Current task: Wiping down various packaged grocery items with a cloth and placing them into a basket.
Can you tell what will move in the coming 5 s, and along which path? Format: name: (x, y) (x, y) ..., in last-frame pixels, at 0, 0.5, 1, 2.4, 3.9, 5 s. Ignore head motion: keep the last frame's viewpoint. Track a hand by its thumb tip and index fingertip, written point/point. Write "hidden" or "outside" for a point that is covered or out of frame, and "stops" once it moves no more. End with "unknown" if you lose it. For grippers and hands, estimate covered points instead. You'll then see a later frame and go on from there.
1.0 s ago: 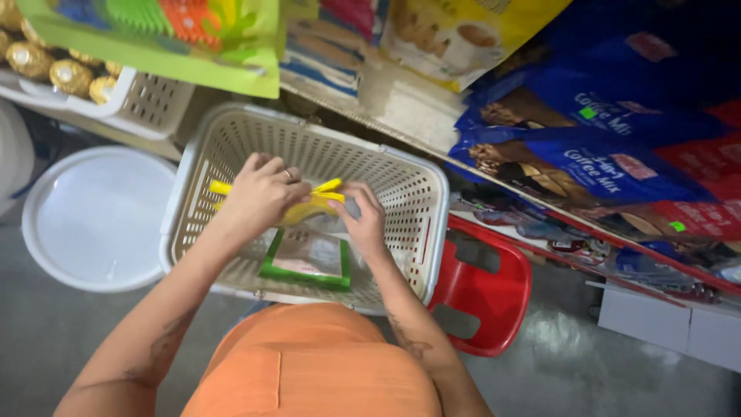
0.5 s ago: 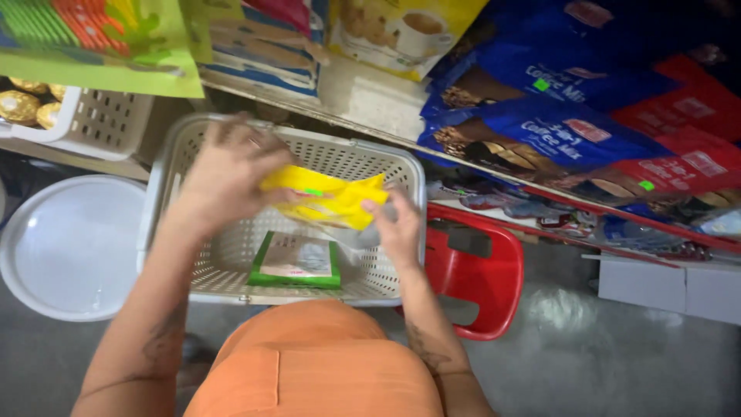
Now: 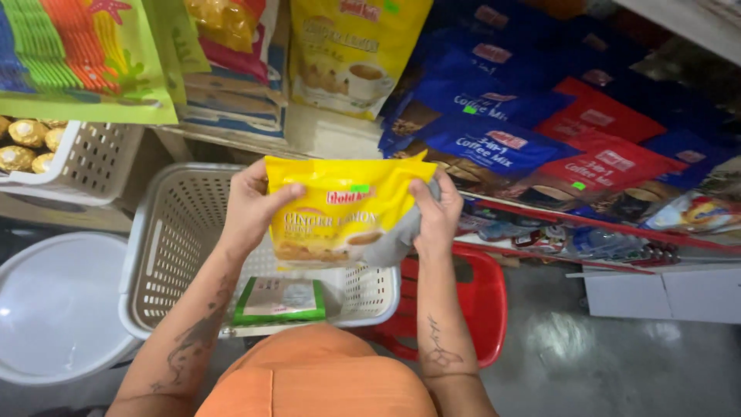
yellow ginger lemon drink pouch: (342, 214) (354, 203) (385, 237) (308, 180) (310, 209) (279, 176)
grey wiping cloth: (396, 240) (372, 223) (436, 253) (299, 227) (339, 260) (326, 253)
left hand: (307, 195)/(303, 162) (352, 196)/(351, 191) (354, 199)/(355, 193) (286, 222)/(301, 203) (256, 232)/(293, 231) (282, 212)/(300, 196)
right hand: (414, 181)/(419, 166) (382, 191)/(391, 160) (495, 202)/(448, 171) (293, 261)/(282, 241) (325, 242)/(356, 218) (320, 236)/(335, 204)

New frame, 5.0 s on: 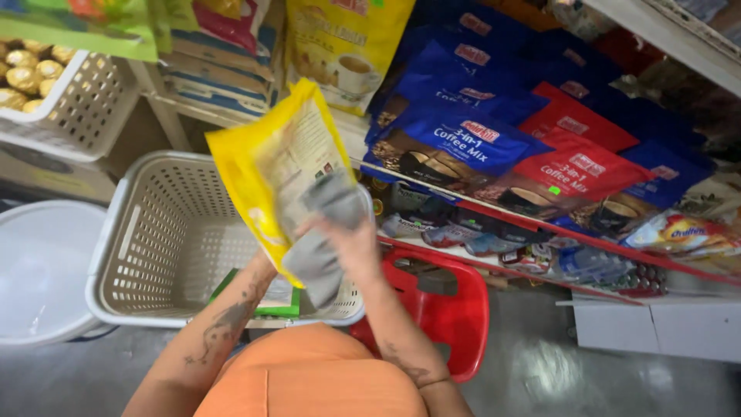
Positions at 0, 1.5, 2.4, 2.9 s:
yellow ginger lemon drink pouch: (284, 174) (305, 177) (321, 219) (278, 176)
grey wiping cloth: (324, 237) (323, 183) (370, 196) (386, 189)
left hand: (283, 207)/(301, 195) (303, 206)/(317, 196) (322, 195)/(337, 166) (365, 203)/(360, 195)
right hand: (320, 220)/(336, 193) (313, 209)/(309, 187) (355, 207)/(357, 195) (349, 224)/(366, 203)

